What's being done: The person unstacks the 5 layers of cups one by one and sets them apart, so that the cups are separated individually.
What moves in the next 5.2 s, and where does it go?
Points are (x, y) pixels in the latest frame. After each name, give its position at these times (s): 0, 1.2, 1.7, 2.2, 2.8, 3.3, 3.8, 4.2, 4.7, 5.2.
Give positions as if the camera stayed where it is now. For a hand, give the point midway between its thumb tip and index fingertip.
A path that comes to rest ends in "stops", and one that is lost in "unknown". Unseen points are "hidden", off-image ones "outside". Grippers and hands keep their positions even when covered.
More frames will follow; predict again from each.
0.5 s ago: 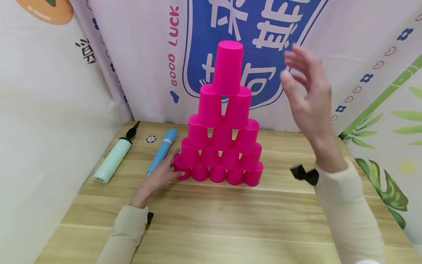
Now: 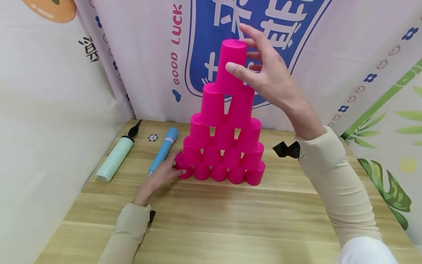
pink plastic cup: (231, 66) (303, 61) (298, 130) (296, 143) stops
pink plastic cup: (241, 108) (241, 108) (241, 108) (241, 108) (241, 108) (241, 108) (242, 105) (262, 97) (323, 112) (327, 134)
right hand: (230, 49) (298, 52) (294, 123) (293, 138) (297, 113) (248, 91) (237, 96) (259, 89) (319, 105) (325, 128)

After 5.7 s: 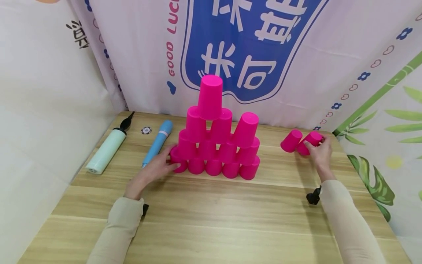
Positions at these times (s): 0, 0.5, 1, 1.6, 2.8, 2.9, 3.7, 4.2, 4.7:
pink plastic cup: (210, 97) (210, 97) (210, 97) (210, 96) (305, 106) (314, 111) (330, 150) stops
right hand: (308, 137) (307, 140) (289, 98) (206, 78) (303, 98) (312, 102) (328, 143) (323, 148) (317, 119)

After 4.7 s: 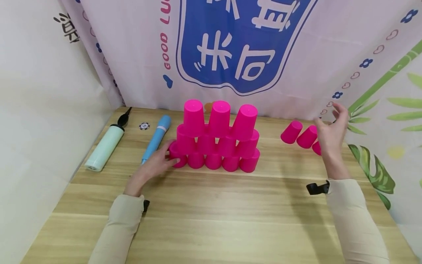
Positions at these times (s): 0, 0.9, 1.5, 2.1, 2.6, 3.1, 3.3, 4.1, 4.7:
pink plastic cup: (244, 122) (245, 123) (282, 115) (300, 140) (300, 145) (296, 145) stops
right hand: (318, 110) (239, 111) (279, 109) (297, 132) (299, 137) (295, 138) (296, 137) (241, 103) (216, 112)

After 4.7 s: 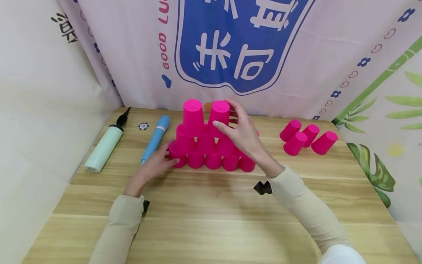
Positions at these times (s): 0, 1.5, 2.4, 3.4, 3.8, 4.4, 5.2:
pink plastic cup: (219, 119) (325, 141) (312, 148) stops
pink plastic cup: (193, 117) (193, 117) (193, 117) (193, 117) (193, 117) (193, 118) (261, 115)
right hand: (215, 111) (322, 135) (311, 143) (281, 124) (238, 113) (185, 109) (259, 108)

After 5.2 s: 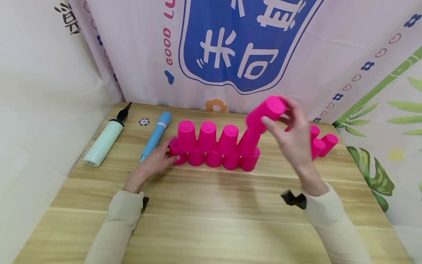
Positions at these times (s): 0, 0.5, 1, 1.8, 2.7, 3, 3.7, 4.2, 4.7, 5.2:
pink plastic cup: (265, 115) (343, 138) (335, 157) (327, 160) stops
pink plastic cup: (248, 144) (248, 144) (248, 144) (248, 144) (248, 144) (248, 144) (253, 138) (286, 131) (294, 153) (296, 158)
right hand: (264, 108) (345, 130) (337, 151) (330, 151) (270, 129) (254, 126) (249, 128) (284, 123) (291, 143) (294, 147)

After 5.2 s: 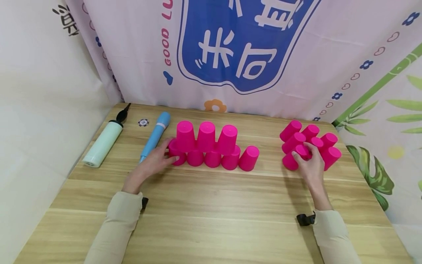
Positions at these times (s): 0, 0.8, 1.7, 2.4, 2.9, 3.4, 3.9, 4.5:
pink plastic cup: (228, 139) (228, 139) (228, 139) (227, 140) (227, 139) (248, 140) (279, 137) (281, 135)
right hand: (293, 147) (296, 145) (261, 131) (225, 134) (222, 133) (246, 133) (278, 127) (279, 127)

